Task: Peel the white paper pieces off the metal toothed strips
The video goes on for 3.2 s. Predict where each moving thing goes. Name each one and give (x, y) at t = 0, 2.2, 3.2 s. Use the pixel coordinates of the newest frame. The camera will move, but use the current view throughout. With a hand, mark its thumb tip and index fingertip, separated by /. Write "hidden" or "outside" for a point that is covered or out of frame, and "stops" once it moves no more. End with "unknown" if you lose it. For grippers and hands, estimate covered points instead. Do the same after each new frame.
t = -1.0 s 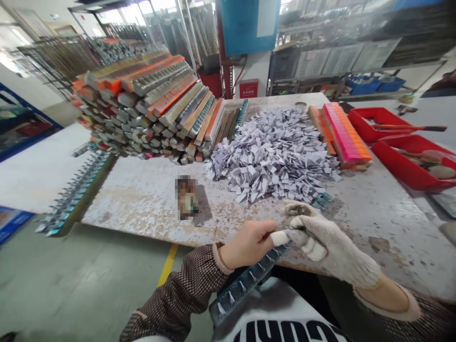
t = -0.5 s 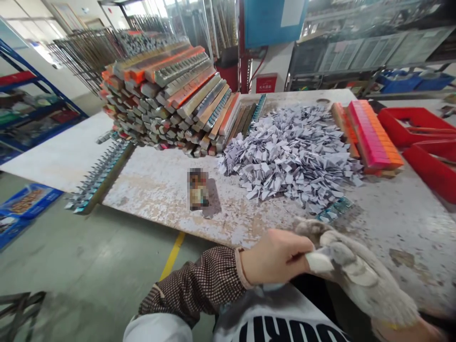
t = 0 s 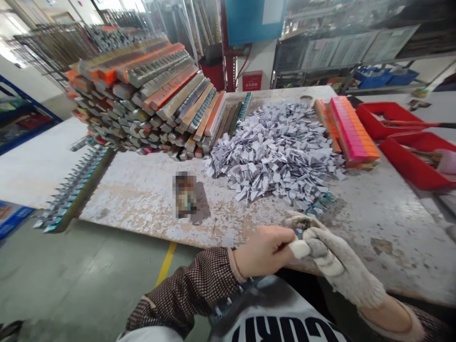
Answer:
teal metal toothed strip: (274, 261) (287, 235) (282, 243)
left hand: (306, 253)/(286, 258) (283, 256)/(288, 239) (283, 256)/(287, 238)

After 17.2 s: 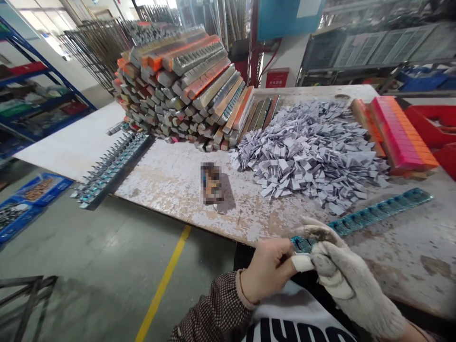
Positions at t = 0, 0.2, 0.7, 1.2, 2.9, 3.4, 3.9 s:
teal metal toothed strip: (356, 221) (351, 226) (353, 220) (357, 218) (373, 217) (374, 219) (369, 219)
left hand: (316, 263)/(288, 268) (306, 273)/(293, 276) (291, 260)/(288, 245) (296, 264)/(291, 245) (334, 263)/(305, 265) (345, 277)/(314, 277) (324, 269)/(307, 267)
right hand: (312, 254)/(305, 258) (308, 259)/(299, 256) (310, 247)/(310, 252) (305, 244)/(306, 248) unknown

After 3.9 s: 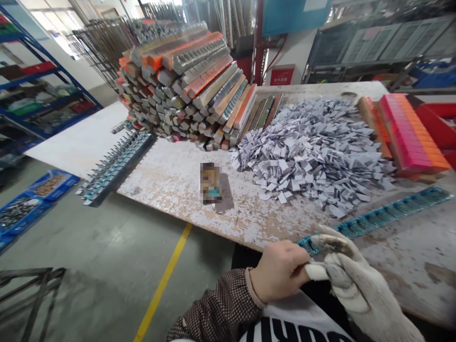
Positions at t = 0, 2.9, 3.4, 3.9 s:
small white paper piece: hidden (343, 268) (325, 253) hidden
left hand: (319, 272)/(302, 269) (346, 277)/(310, 276) (321, 265)/(304, 258) (301, 260)/(295, 243)

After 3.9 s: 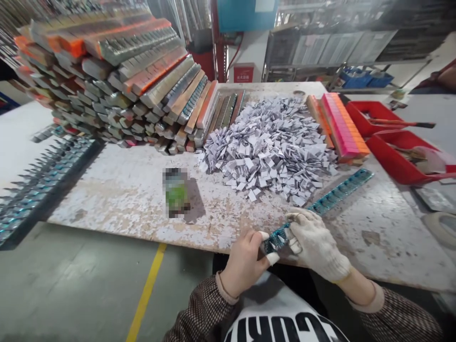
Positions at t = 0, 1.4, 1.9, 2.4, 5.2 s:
teal metal toothed strip: (321, 206) (320, 214) (319, 212) (308, 220) (312, 210)
small white paper piece: hidden (292, 249) (299, 253) (298, 232) hidden
left hand: (275, 258)/(268, 242) (300, 263)/(275, 269) (293, 256)/(279, 265) (252, 201)/(250, 197) (284, 249)/(278, 243)

